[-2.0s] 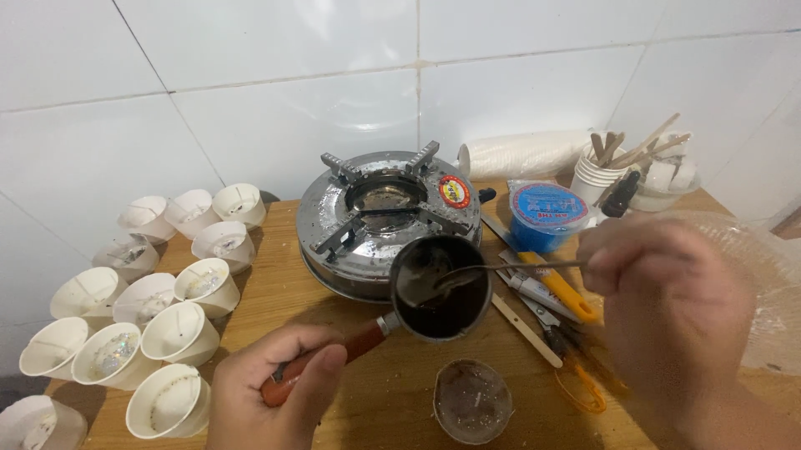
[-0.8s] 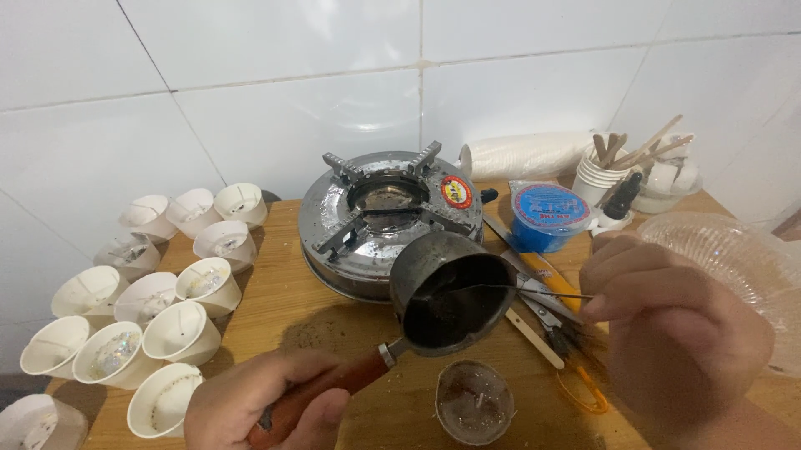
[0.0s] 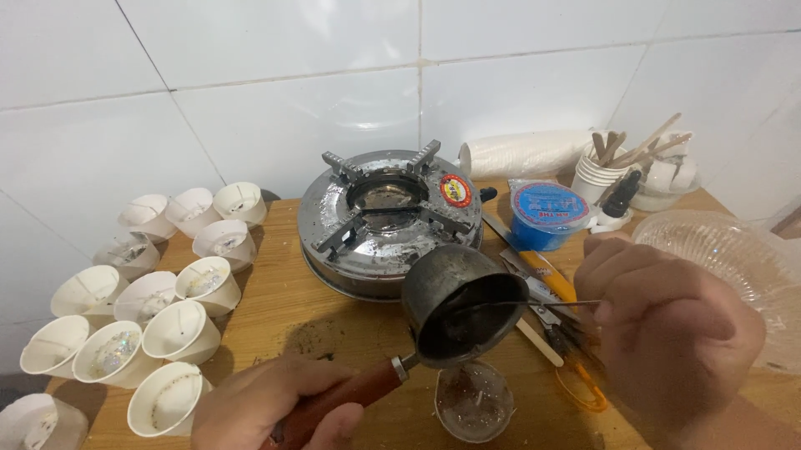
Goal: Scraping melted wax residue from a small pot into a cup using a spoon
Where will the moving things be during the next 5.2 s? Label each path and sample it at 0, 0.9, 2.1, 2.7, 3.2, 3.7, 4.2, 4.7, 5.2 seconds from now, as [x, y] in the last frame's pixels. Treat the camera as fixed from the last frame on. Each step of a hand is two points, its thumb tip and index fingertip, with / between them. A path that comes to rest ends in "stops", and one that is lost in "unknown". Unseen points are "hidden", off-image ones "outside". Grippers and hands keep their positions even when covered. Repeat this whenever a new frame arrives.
small dark metal pot with wooden handle: [461, 306] [445, 299] [454, 324] [459, 327] [460, 332] [463, 334] [464, 340] stops
metal spoon: [532, 304] [511, 324] [514, 356] [503, 341] [528, 358] [533, 336] [533, 338] [539, 342] [541, 346]
left hand: [356, 409]/[348, 381] [324, 384]/[330, 372] [348, 398]/[349, 393] [351, 406]/[353, 397] [347, 409]/[347, 397] [363, 425]/[346, 416] [378, 441]/[360, 409] [371, 445]/[351, 409] outside/[348, 408]
right hand: [683, 299]/[614, 319] [619, 393]/[566, 365] [599, 425]/[552, 387] [597, 381]/[554, 356] [641, 415]/[586, 389] [639, 377]/[584, 348] [650, 354]/[586, 342] [662, 354]/[596, 344] [664, 358]/[591, 353]

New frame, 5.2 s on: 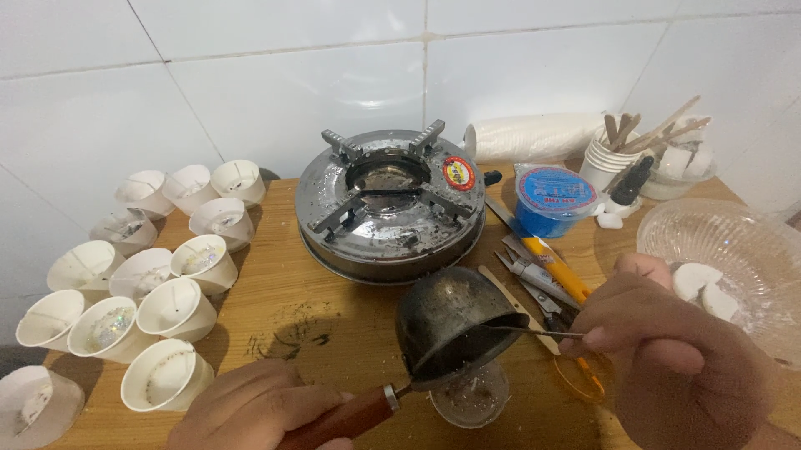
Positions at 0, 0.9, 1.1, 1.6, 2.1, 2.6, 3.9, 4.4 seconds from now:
left hand: [357, 436]/[340, 389] [354, 430]/[336, 388] [355, 425]/[340, 392] [355, 433]/[343, 388] [375, 399]/[341, 398] [359, 427]/[342, 396] [366, 412]/[339, 403] [358, 427]/[380, 417]
right hand: [671, 349]/[592, 341] [652, 371]/[584, 335] [667, 381]/[590, 345] [646, 371]/[576, 333] [688, 343]/[617, 346] [677, 326]/[618, 350] [635, 339]/[593, 349] [693, 341]/[610, 342]

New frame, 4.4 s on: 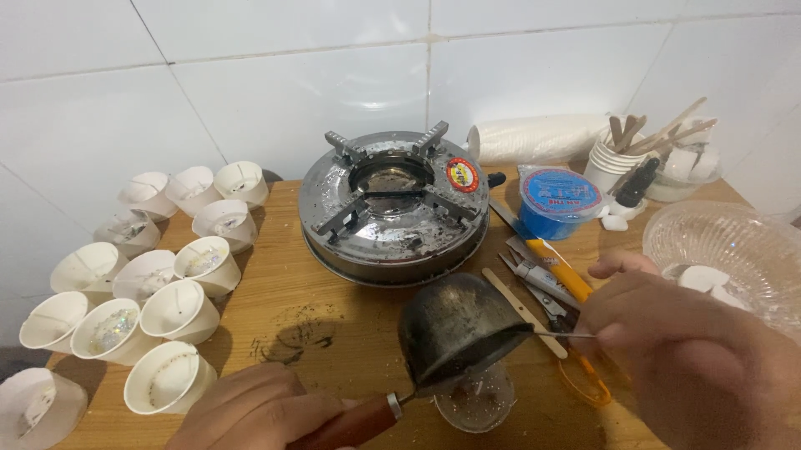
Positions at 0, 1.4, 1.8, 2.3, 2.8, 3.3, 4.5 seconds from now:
metal spoon: [554, 334] [547, 347] [547, 345] [553, 364] [560, 367] [545, 380] [564, 387]
left hand: [362, 429]/[383, 419] [369, 418]/[352, 401] [350, 406]/[393, 396] [376, 409]/[354, 413] [379, 403]/[341, 414] [357, 411]/[383, 397] [366, 417]/[341, 397]
right hand: [703, 345]/[617, 345] [706, 359]/[606, 361] [714, 363]/[609, 361] [710, 378]/[630, 394] [758, 397]/[649, 397] [646, 430]/[623, 420] [697, 433]/[661, 428]

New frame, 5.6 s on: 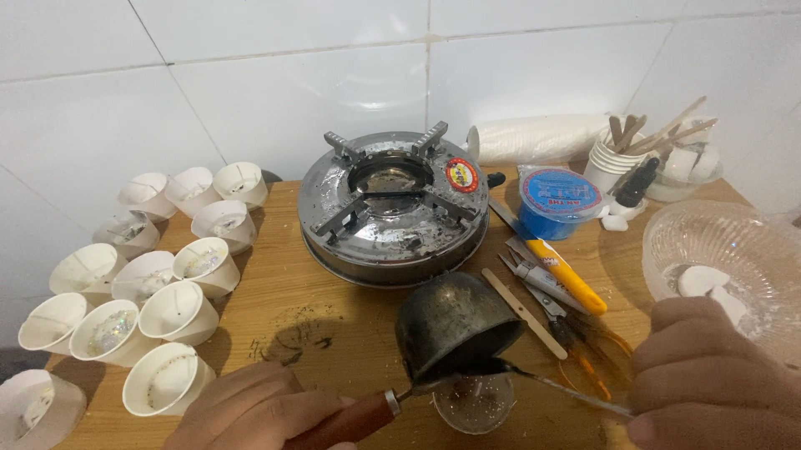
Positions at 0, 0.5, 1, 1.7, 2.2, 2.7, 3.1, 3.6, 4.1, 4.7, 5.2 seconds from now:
metal spoon: [557, 387] [557, 405] [551, 417] [563, 410] [561, 410] [547, 414] [545, 417] [548, 413] [560, 402] [560, 380] [553, 367]
left hand: [366, 421]/[343, 393] [369, 414]/[341, 398] [372, 420]/[363, 408] [384, 412]/[360, 400] [385, 406]/[364, 404] [368, 404]/[373, 412] [367, 397]/[370, 405] [371, 402]/[374, 405] [371, 408]/[342, 406] [341, 426]/[338, 409] [359, 442]/[354, 407]
right hand: outside/[635, 426] outside/[636, 448] outside/[622, 448] outside outside/[645, 449] outside/[621, 444] [672, 440]/[629, 442] outside/[634, 446] [637, 442]/[618, 433] [644, 434]/[636, 417] [669, 438]/[644, 408]

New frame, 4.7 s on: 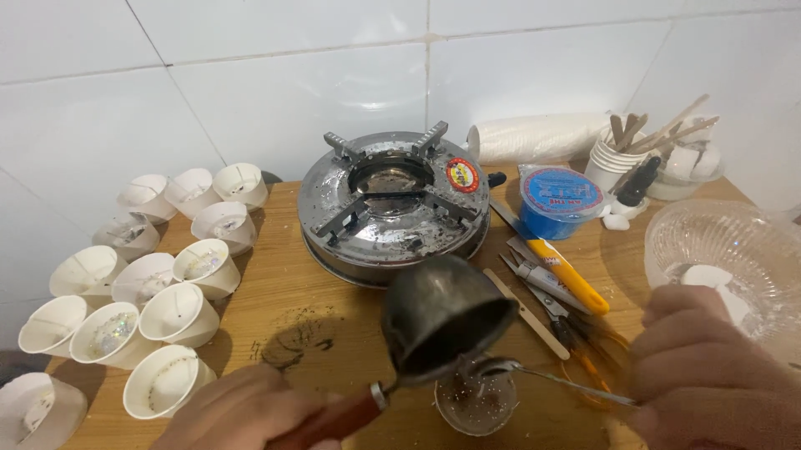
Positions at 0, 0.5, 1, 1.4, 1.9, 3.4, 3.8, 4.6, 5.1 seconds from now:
small dark metal pot with wooden handle: [447, 319] [456, 326] [455, 324] [456, 323] [455, 321] [445, 322] [461, 274] [461, 312] [455, 314]
metal spoon: [561, 380] [554, 367] [558, 373] [555, 356] [558, 367] [541, 363] [567, 231] [556, 318] [536, 333]
left hand: [342, 427]/[339, 410] [360, 443]/[355, 408] [367, 435]/[355, 407] [367, 428]/[350, 391] [366, 434]/[355, 393] [351, 410]/[344, 388] [364, 334]/[357, 327] [360, 377]/[350, 368] [343, 388]/[331, 380]
right hand: [646, 434]/[637, 418] [671, 438]/[645, 408] [683, 422]/[648, 406] [699, 411]/[645, 394] [646, 414]/[650, 409] [668, 403]/[620, 381] [668, 227]/[660, 215] [634, 253]/[661, 299] [685, 354]/[608, 337]

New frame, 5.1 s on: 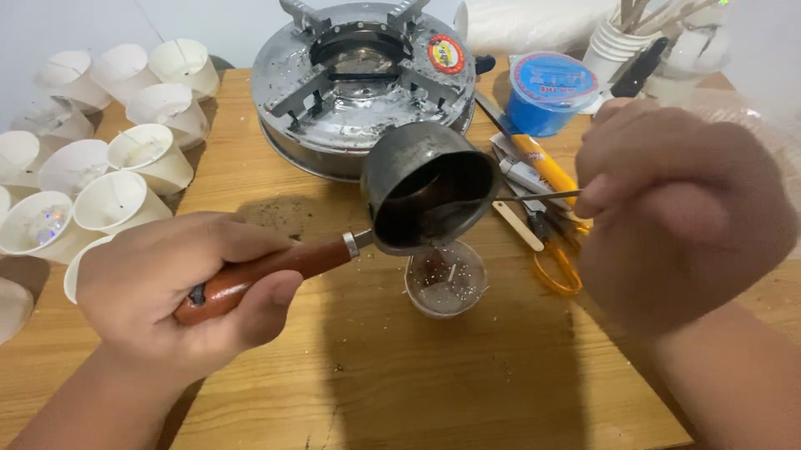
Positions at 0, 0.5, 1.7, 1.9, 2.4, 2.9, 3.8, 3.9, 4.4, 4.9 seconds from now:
small dark metal pot with wooden handle: [427, 189] [421, 209] [431, 212] [426, 212] [425, 213] [427, 215] stops
metal spoon: [519, 198] [494, 221] [490, 254] [518, 266] [506, 273] [509, 278] [540, 250] [538, 248] [552, 238] [520, 241]
left hand: [295, 266]/[284, 262] [294, 282]/[283, 272] [316, 306]/[266, 307] [311, 301]/[272, 291] [309, 301]/[275, 294] [315, 311]/[275, 302] stops
right hand: [703, 183]/[599, 203] [631, 223]/[545, 234] [605, 297]/[565, 309] [707, 335]/[616, 317] [583, 308]/[602, 333] [588, 330]/[602, 346] [596, 250]/[647, 300] [584, 253]/[636, 293] [613, 234]/[658, 288] [610, 227]/[600, 272]

